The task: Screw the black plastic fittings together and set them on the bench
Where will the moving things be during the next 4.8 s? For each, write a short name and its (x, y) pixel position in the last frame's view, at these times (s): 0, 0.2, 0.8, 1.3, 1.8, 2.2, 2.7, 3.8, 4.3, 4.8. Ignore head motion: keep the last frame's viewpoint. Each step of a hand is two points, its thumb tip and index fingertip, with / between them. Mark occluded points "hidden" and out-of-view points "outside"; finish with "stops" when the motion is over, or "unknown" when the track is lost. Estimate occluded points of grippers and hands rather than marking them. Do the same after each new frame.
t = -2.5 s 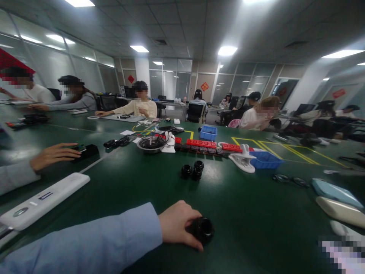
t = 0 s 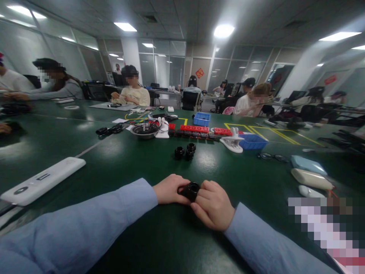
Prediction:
right hand: (192, 202)/(198, 210) (200, 182)/(202, 192) (195, 191)/(192, 179) (193, 193)/(189, 184) (193, 192)/(188, 183) (189, 199)/(185, 184) (186, 206)/(183, 186) (187, 212)/(184, 207) (196, 190)/(201, 199) (198, 185)/(195, 180)

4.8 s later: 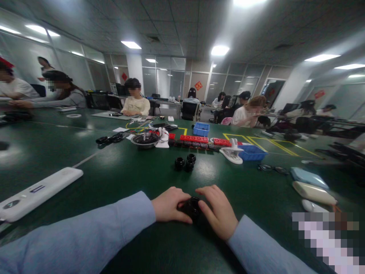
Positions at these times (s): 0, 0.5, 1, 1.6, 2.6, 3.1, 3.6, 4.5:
right hand: (199, 200)/(196, 194) (193, 210)/(188, 200) (194, 210)/(189, 201) (194, 210)/(189, 201) (193, 213)/(187, 201) (188, 221)/(185, 203) (188, 231)/(184, 215) (199, 197)/(197, 198)

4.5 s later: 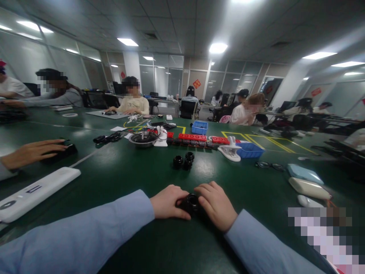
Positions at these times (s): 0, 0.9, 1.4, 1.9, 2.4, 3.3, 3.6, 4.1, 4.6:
right hand: (197, 194)/(195, 195) (194, 207)/(187, 197) (193, 208)/(185, 194) (193, 208)/(185, 196) (193, 208)/(185, 195) (193, 208)/(184, 195) (193, 207)/(184, 194) (191, 211)/(184, 196) (187, 219)/(181, 204)

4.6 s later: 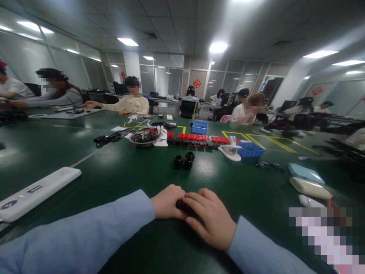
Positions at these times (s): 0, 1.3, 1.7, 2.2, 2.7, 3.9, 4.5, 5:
right hand: (187, 219)/(181, 203) (195, 200)/(193, 193) (194, 208)/(189, 189) (191, 210)/(185, 199) stops

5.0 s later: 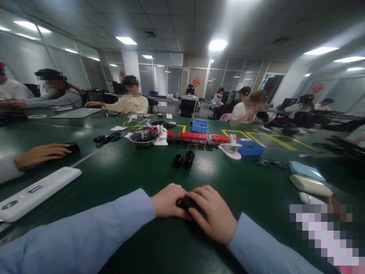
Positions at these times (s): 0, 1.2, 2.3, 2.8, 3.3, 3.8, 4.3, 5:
right hand: (192, 209)/(185, 197) (184, 231)/(181, 215) (196, 194)/(194, 191) (192, 206)/(189, 196) stops

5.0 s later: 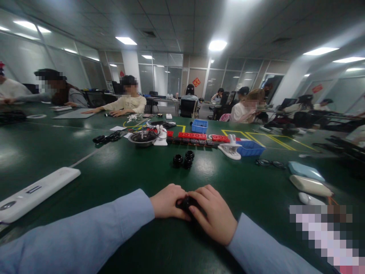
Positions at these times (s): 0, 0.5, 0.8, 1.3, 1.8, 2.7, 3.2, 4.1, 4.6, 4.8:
right hand: (192, 206)/(186, 198) (191, 207)/(186, 198) (187, 216)/(183, 200) (189, 232)/(186, 224) (199, 193)/(198, 198) (193, 207)/(187, 197) (193, 207)/(188, 193) unknown

